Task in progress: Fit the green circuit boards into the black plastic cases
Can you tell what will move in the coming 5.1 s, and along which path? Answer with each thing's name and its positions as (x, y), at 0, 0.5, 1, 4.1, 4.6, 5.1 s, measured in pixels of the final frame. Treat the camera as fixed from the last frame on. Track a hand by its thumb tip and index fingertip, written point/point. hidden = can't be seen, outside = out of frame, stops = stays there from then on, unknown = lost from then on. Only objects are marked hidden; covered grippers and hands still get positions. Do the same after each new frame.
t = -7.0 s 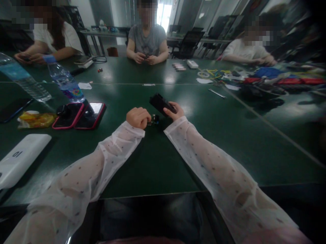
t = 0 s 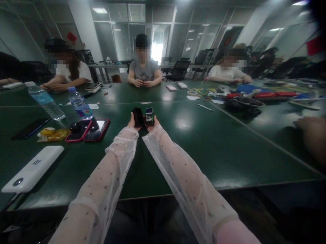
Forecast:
black plastic case: (138, 117) (140, 118) (141, 118) (143, 118) (147, 118) (148, 118)
left hand: (132, 111)/(141, 115) (135, 112)/(141, 115) (140, 115)/(142, 116) (144, 116)/(140, 114) (153, 123)/(145, 113) (150, 119)/(145, 111)

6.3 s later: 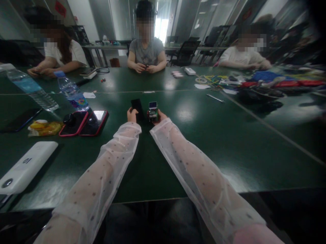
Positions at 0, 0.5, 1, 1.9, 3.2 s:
green circuit board with small screen: (153, 113) (154, 112) (152, 112) (144, 108) (146, 111)
left hand: (136, 110)/(132, 104) (133, 103)/(140, 107) (138, 103)/(141, 108) (134, 104)/(140, 106) (142, 108)/(141, 107)

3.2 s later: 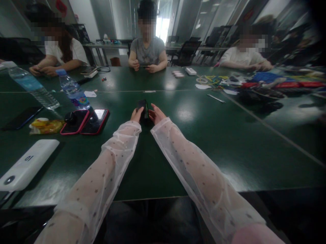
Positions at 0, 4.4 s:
black plastic case: (142, 110) (134, 110)
green circuit board with small screen: (147, 110) (137, 106)
left hand: (143, 107)/(142, 106) (129, 108)/(137, 105)

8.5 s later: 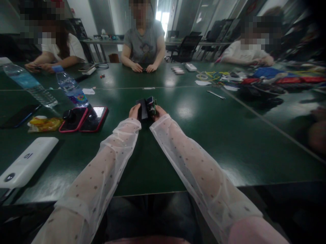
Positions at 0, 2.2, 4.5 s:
left hand: (140, 103)/(139, 105) (150, 111)/(143, 102) (139, 99)/(139, 105)

